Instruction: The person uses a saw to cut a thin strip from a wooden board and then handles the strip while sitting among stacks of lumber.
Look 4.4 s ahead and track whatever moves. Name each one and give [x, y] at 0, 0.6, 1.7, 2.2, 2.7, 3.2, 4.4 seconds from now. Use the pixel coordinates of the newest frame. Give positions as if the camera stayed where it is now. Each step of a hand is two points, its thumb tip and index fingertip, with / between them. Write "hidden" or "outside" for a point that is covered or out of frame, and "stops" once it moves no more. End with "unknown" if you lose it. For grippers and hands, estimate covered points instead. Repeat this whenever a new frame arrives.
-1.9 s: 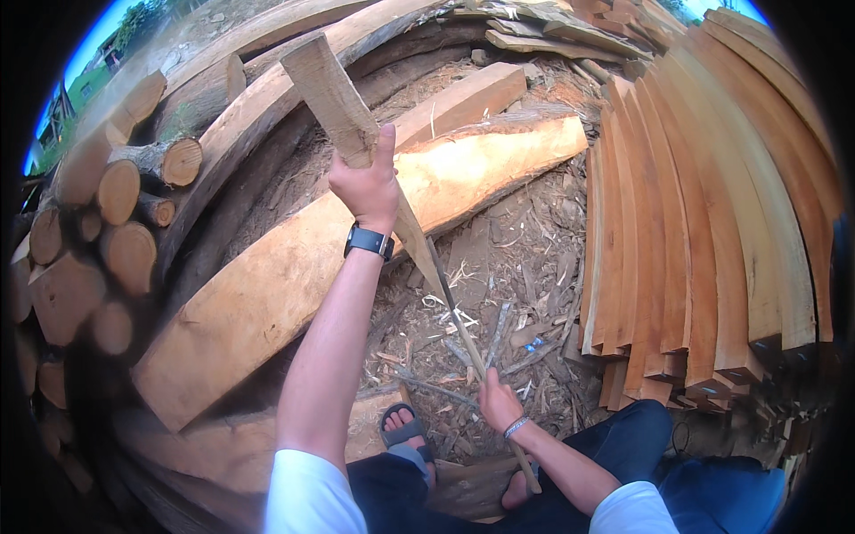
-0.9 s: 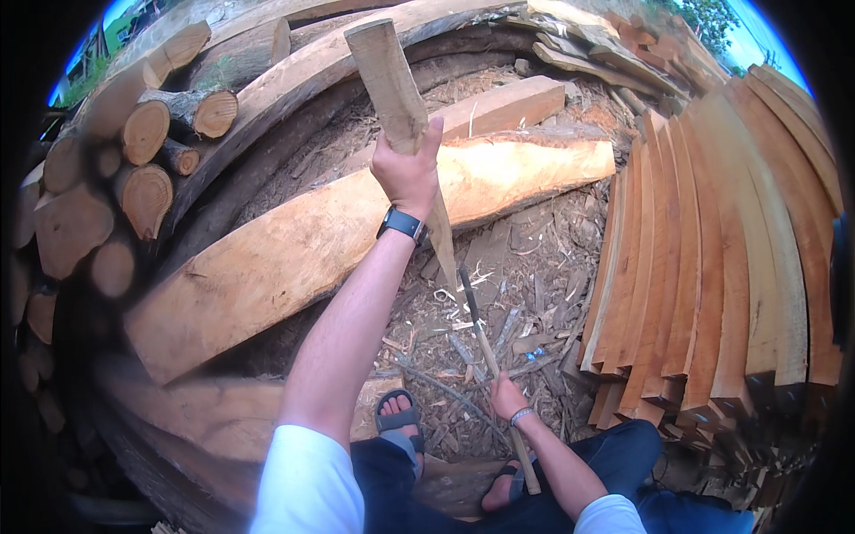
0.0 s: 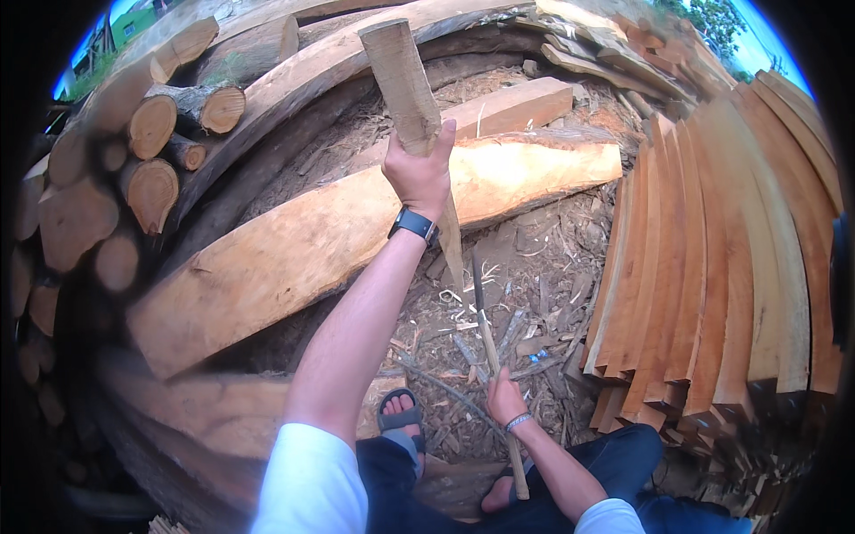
tapered wooden stake: [425, 162] [440, 158] [411, 149] [432, 147] [465, 143] [460, 148] [467, 144]
long wooden-handled blade: [497, 371] [505, 379] [511, 382] [507, 373] [507, 373] [510, 352] [506, 378]
left hand: [454, 120]/[428, 123] [468, 123]/[440, 126] [433, 106]/[409, 115] [461, 114]/[438, 120] [501, 124]/[476, 125] [499, 128]/[475, 131] [504, 127]/[481, 131]
right hand: [493, 381]/[502, 379] [502, 381]/[511, 377] [517, 399]/[522, 381] [506, 382]/[512, 377] [505, 378]/[514, 375] [506, 368]/[514, 368] [501, 382]/[511, 379]

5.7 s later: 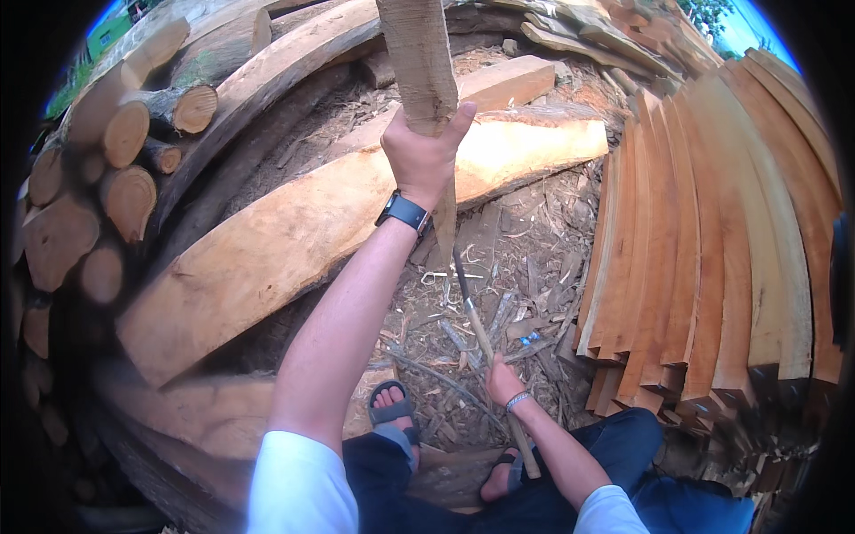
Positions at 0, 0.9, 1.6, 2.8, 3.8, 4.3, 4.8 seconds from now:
tapered wooden stake: [432, 128] [414, 129] [413, 125] [390, 127] [383, 130] [397, 124] [385, 128]
long wooden-handled blade: [490, 359] [481, 366] [475, 360] [494, 319] [481, 341] [481, 360] [503, 313]
left hand: [472, 108]/[448, 113] [452, 100]/[428, 107] [448, 96]/[423, 104] [403, 46]/[388, 58] [390, 46]/[374, 61] [412, 45]/[393, 57] [391, 47]/[371, 59]
right hand: [486, 370]/[498, 365] [471, 369]/[473, 367] [475, 380]/[483, 376] [486, 364]/[497, 361] [485, 370]/[492, 368] [487, 364]/[475, 372] [493, 360]/[498, 359]

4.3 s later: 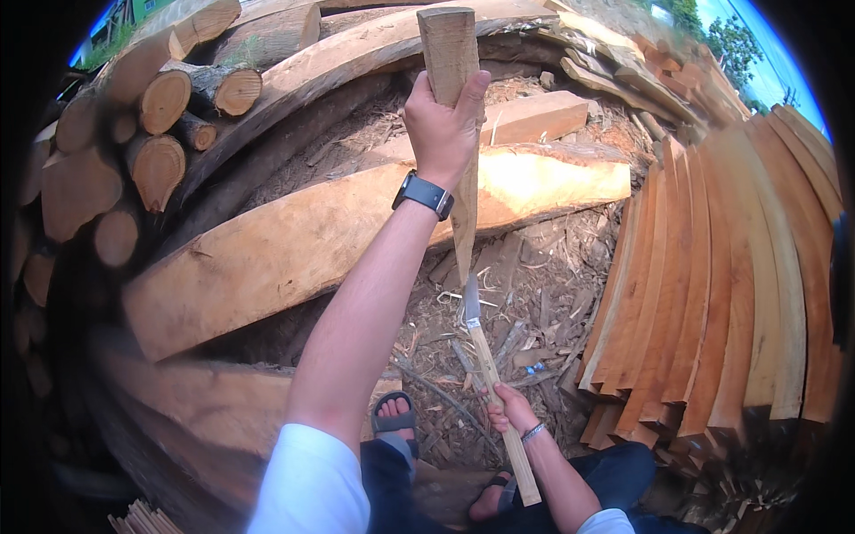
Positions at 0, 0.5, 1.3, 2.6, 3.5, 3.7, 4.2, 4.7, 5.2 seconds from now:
tapered wooden stake: [460, 146] [447, 147] [430, 147] [433, 146] [449, 146] [459, 146] [439, 152] [454, 149] [447, 150]
long wooden-handled blade: [492, 382] [519, 339] [505, 365] [519, 335] [492, 377] [501, 380] [508, 350] [501, 380] [542, 332]
left hand: [489, 74]/[463, 81] [468, 72]/[442, 78] [444, 68]/[425, 82] [449, 69]/[426, 81] [474, 73]/[452, 83] [487, 74]/[461, 80] [460, 72]/[436, 82] [477, 74]/[451, 80] [470, 74]/[445, 80]
right hand: [496, 386]/[483, 393] [504, 383]/[508, 382] [507, 372]/[493, 376] [513, 371]/[517, 373] [492, 390]/[495, 396] [504, 382]/[499, 391] [498, 382]/[506, 383] [497, 383]/[493, 394] [523, 366]/[527, 367]

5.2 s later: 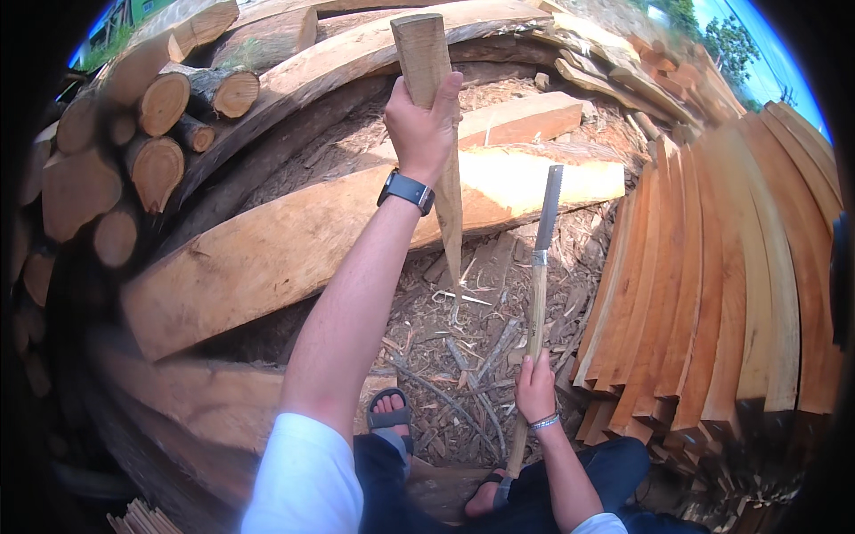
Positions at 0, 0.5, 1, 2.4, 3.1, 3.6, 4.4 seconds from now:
tapered wooden stake: [441, 148] [435, 148] [453, 146] [465, 151] [468, 150] [463, 148] [449, 150]
long wooden-handled blade: [537, 328] [507, 351] [499, 379] [487, 376] [488, 372] [483, 382] [481, 386]
left hand: [462, 75]/[439, 81] [457, 75]/[434, 82] [476, 74]/[453, 80] [493, 84]/[478, 105] [493, 83]/[478, 103] [496, 84]/[475, 94] [477, 74]/[453, 85]
right hand: [518, 362]/[523, 362] [498, 380]/[506, 380] [496, 382]/[504, 382] [485, 387]/[494, 390] [485, 388]/[494, 389] [479, 392]/[487, 395] [479, 392]/[487, 397]

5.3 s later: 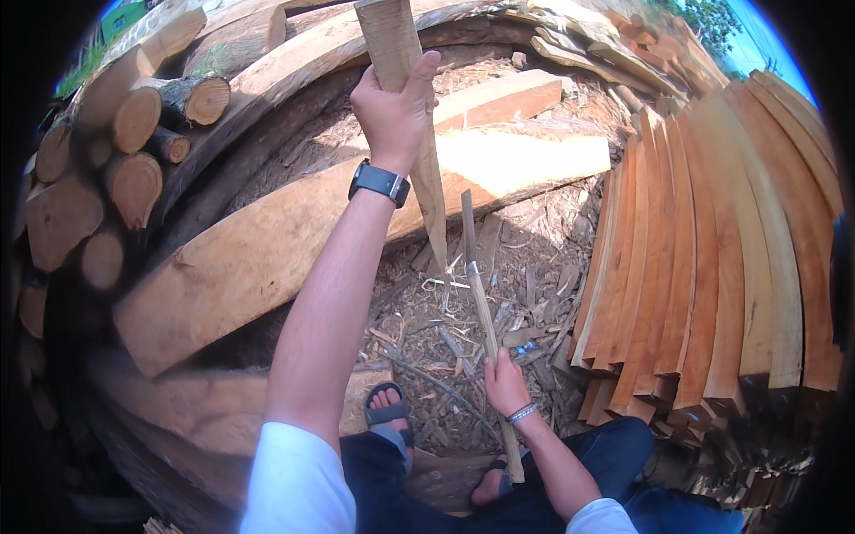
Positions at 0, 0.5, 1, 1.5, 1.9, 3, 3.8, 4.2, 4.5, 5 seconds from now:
tapered wooden stake: [417, 136] [414, 136] [411, 134] [404, 137] [411, 136] [398, 148] [409, 146] [418, 142] [431, 137] [407, 137]
long wooden-handled blade: [489, 334] [474, 371] [497, 341] [488, 338] [481, 350] [475, 362] [475, 345] [472, 368] [473, 365] [504, 329]
left hand: [438, 55]/[420, 69] [438, 55]/[419, 70] [435, 55]/[415, 68] [430, 58]/[411, 72] [434, 61]/[416, 73] [368, 68]/[381, 96] [403, 61]/[398, 86] [425, 58]/[414, 71] [446, 58]/[433, 74] [426, 51]/[406, 66]
right hand: [487, 363]/[496, 365] [470, 379]/[473, 385] [494, 361]/[501, 363] [485, 363]/[493, 365] [480, 369]/[487, 375] [472, 376]/[478, 380] [471, 376]/[478, 380] [470, 379]/[477, 383] [469, 374]/[470, 383] [496, 354]/[504, 351]

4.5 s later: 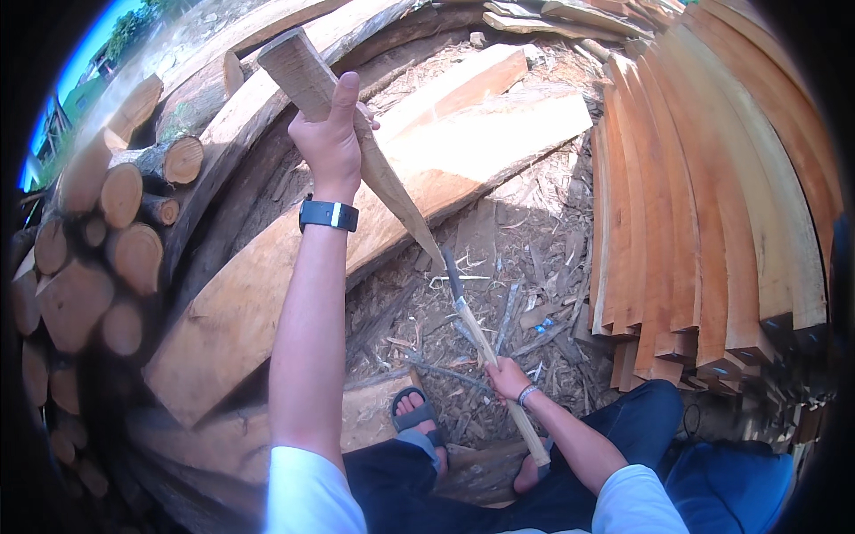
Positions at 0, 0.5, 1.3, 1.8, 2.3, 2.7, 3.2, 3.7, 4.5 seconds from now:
tapered wooden stake: [363, 152] [345, 159] [345, 160] [346, 159] [343, 159] [345, 158] [351, 155] [343, 160] [362, 152]
long wooden-handled blade: [488, 355] [508, 314] [493, 325] [496, 360] [504, 321] [490, 354] [484, 314] [495, 318] [494, 352]
left hand: [349, 75]/[350, 90] [331, 74]/[327, 91] [333, 78]/[331, 98] [332, 74]/[331, 93] [327, 78]/[327, 97] [331, 73]/[332, 92] [342, 73]/[339, 93] [324, 76]/[322, 94] [338, 75]/[337, 93]
right hand: [485, 365]/[488, 373] [505, 340]/[513, 336] [492, 352]/[502, 354] [497, 364]/[506, 366] [497, 347]/[506, 350] [491, 362]/[497, 371] [492, 348]/[499, 347] [496, 350]/[505, 351] [488, 362]/[494, 373]

